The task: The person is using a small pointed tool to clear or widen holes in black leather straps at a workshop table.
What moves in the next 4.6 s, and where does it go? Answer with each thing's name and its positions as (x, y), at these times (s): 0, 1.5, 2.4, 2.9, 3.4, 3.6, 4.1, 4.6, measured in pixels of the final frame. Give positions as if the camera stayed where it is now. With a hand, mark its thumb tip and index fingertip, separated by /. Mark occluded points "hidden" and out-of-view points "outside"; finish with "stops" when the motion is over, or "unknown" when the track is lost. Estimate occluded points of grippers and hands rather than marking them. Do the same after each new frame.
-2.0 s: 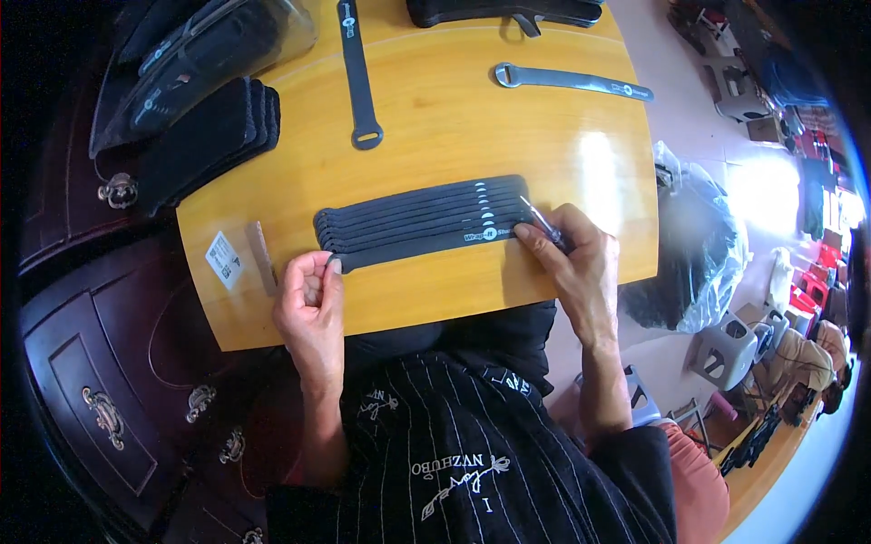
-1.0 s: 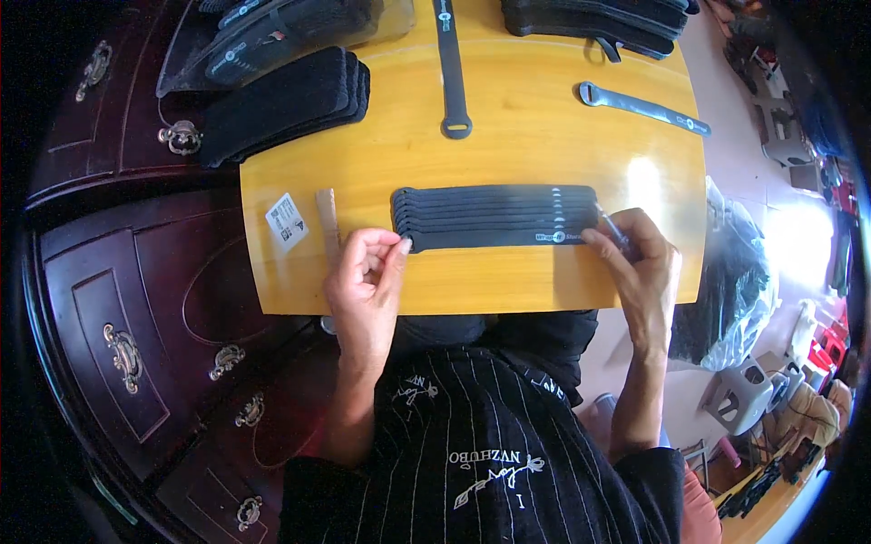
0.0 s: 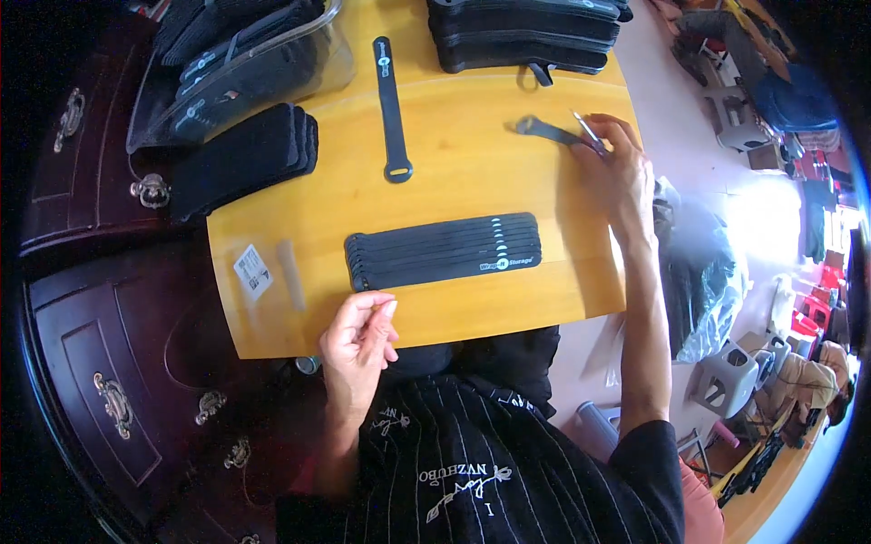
small pointed metal tool: (592, 136) (566, 283) (566, 267) (565, 265) (557, 264) (555, 264) stops
single black strap with logo: (565, 137) (446, 301) (445, 285) stops
left hand: (389, 304)/(389, 299) (364, 303)/(357, 299) (365, 289)/(357, 291) (367, 287)/(356, 292) stops
right hand: (585, 141)/(590, 127) (542, 297)/(554, 302) (543, 278)/(549, 283) (544, 273)/(549, 279) (537, 274)/(551, 278) (536, 271)/(551, 276) (534, 268)/(554, 270) (536, 265)/(557, 263)

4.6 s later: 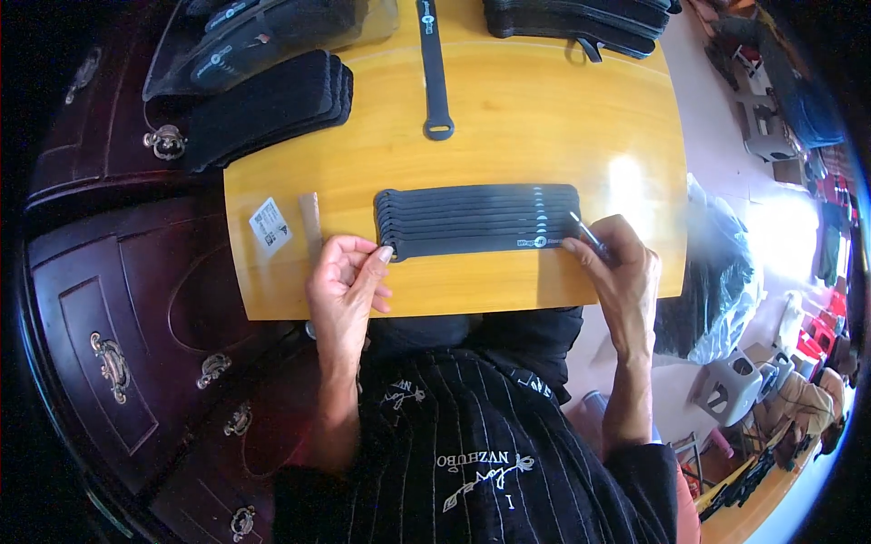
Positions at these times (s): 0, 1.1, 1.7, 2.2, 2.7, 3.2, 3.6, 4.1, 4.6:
small pointed metal tool: (591, 237) (566, 269) (588, 349) (606, 275) (603, 254) (605, 251) (594, 250) (591, 246) (589, 241)
single black strap with logo: (434, 68) (434, 90) (473, 352) (477, 274) (481, 256) (483, 253) stops
left hand: (388, 249)/(374, 251) (417, 150)/(409, 149) (396, 338)/(405, 334) (390, 272)/(384, 263) (396, 255)/(385, 257) (397, 252)/(386, 254) (390, 251)/(378, 256) (390, 252)/(377, 260) (392, 252)/(381, 263)
right hand: (574, 241)/(594, 242) (553, 273)/(559, 249) (563, 355)/(579, 344) (579, 282)/(581, 288) (578, 257)/(582, 265) stops

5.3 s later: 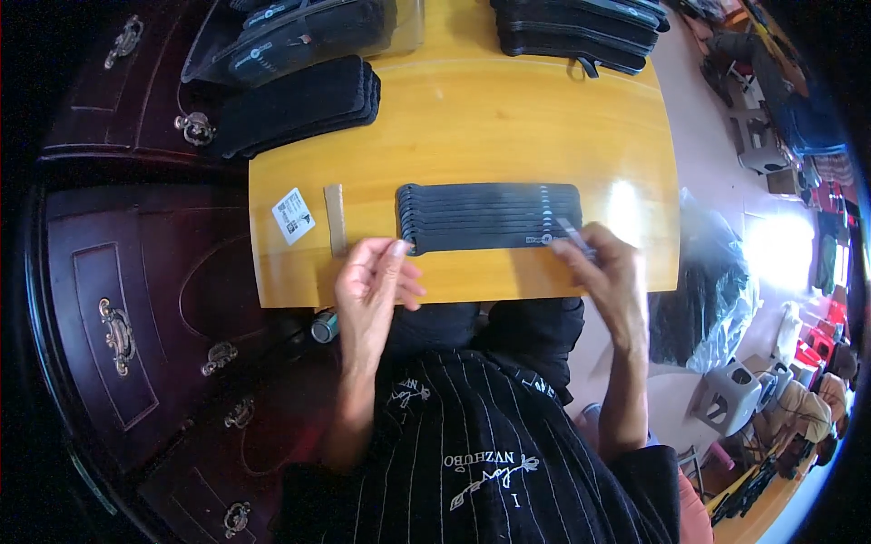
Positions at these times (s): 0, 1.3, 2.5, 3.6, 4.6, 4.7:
small pointed metal tool: (576, 239) (670, 246) (601, 200) hidden (595, 337) (593, 344)
sheet of overlapping black straps: (489, 216) (481, 215) (502, 220) (487, 296) (471, 256) (469, 254)
left hand: (401, 244)/(404, 247) (586, 214)/(579, 159) (338, 264)/(369, 215) (419, 303)/(422, 269) (368, 323)/(394, 235) (379, 296)/(406, 237)
right hand: (557, 246)/(564, 254) (669, 227)/(653, 262) (562, 200)/(583, 205) (594, 327)/(607, 323) (558, 318)/(556, 319) (560, 323)/(557, 323)

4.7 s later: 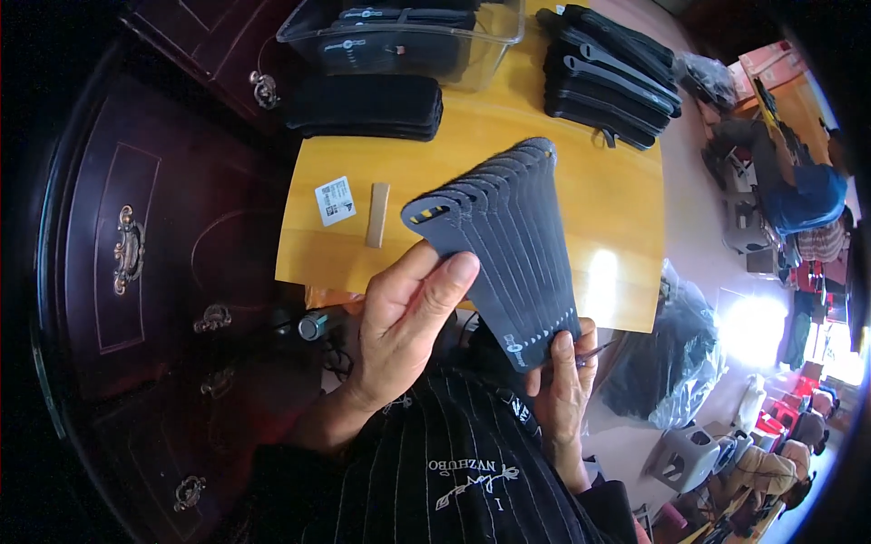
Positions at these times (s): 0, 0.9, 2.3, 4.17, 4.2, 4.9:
small pointed metal tool: (589, 355) (575, 349) (575, 318) (581, 232) (581, 232) (583, 223)
sheet of overlapping black straps: (512, 258) (485, 249) (429, 261) (451, 225) (451, 224) (443, 215)
left hand: (456, 263)/(474, 229) (441, 229)/(460, 240) (369, 244)/(367, 223) (403, 243)/(433, 230) (402, 243)/(433, 230) (396, 242)/(423, 233)
right hand: (565, 333)/(560, 336) (546, 331)/(538, 333) (535, 305)/(536, 311) (543, 224)/(547, 229) (544, 223)/(547, 229) (545, 215)/(549, 224)

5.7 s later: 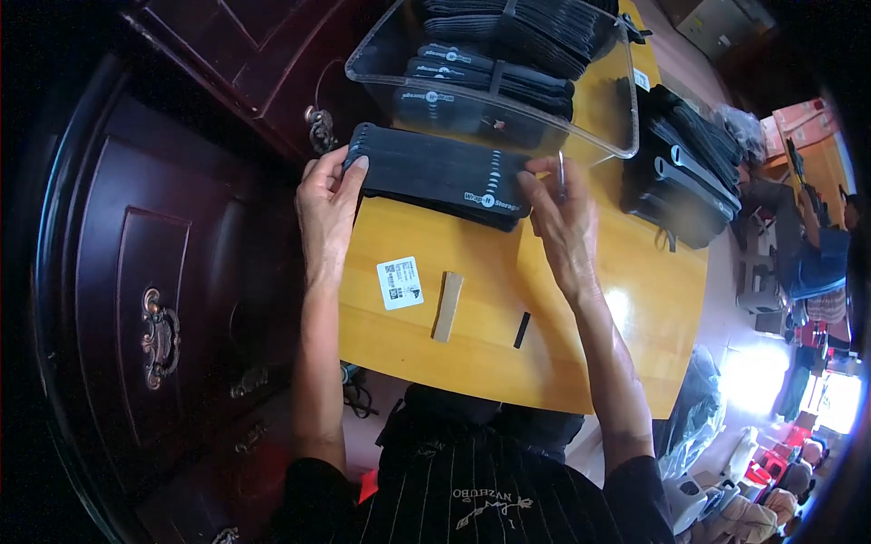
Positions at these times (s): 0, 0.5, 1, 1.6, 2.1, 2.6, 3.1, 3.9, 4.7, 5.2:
small pointed metal tool: (561, 174) (541, 181) (546, 198) (691, 181) (683, 172) (687, 182) (674, 163) (666, 178) (791, 274) (774, 314)
small bunch of black straps: hidden hidden hidden hidden hidden hidden hidden (701, 187) (764, 224) (753, 270)
left hand: (364, 160)/(357, 148) (360, 160)/(352, 149) (349, 165)/(341, 152) (448, 311)/(453, 297) (495, 349)/(503, 338) (548, 331)/(556, 321) (657, 187)/(654, 130) (648, 188)/(653, 156) (649, 183)/(651, 153) (646, 179)/(650, 151)
right hand: (525, 178)/(534, 171) (521, 183)/(526, 182) (538, 195)/(539, 190) (694, 190)/(700, 164) (683, 181)/(689, 159) (684, 182)/(690, 167) (662, 173)/(670, 153) (662, 179)/(672, 161) (785, 249)/(784, 236) (779, 319)/(771, 307)

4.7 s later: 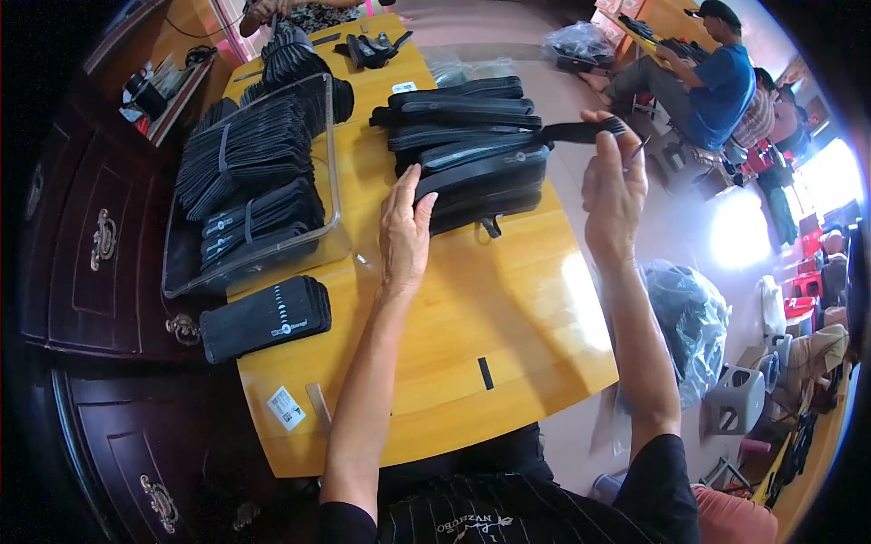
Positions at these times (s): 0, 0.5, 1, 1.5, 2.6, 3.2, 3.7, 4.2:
small pointed metal tool: (636, 152) (643, 213) (643, 276) (638, 335) (490, 450) (512, 430) (515, 449) (518, 467)
small bunch of black straps: (561, 133) (618, 174) (604, 217) (560, 375) (435, 469) (400, 482) (404, 459) (403, 461)
left hand: (432, 195)/(416, 167) (426, 194)/(414, 166) (426, 196)/(408, 164) (541, 400)/(546, 368) (407, 485)/(427, 489) (456, 490)/(430, 445) (448, 467)/(447, 439) (446, 470)/(438, 440)
right hand: (605, 135)/(598, 121) (683, 196)/(666, 191) (662, 245)/(650, 242) (630, 323)/(603, 327) (466, 459)/(483, 439) (483, 433)/(489, 443) (490, 460)/(493, 463) (486, 467)/(493, 434)

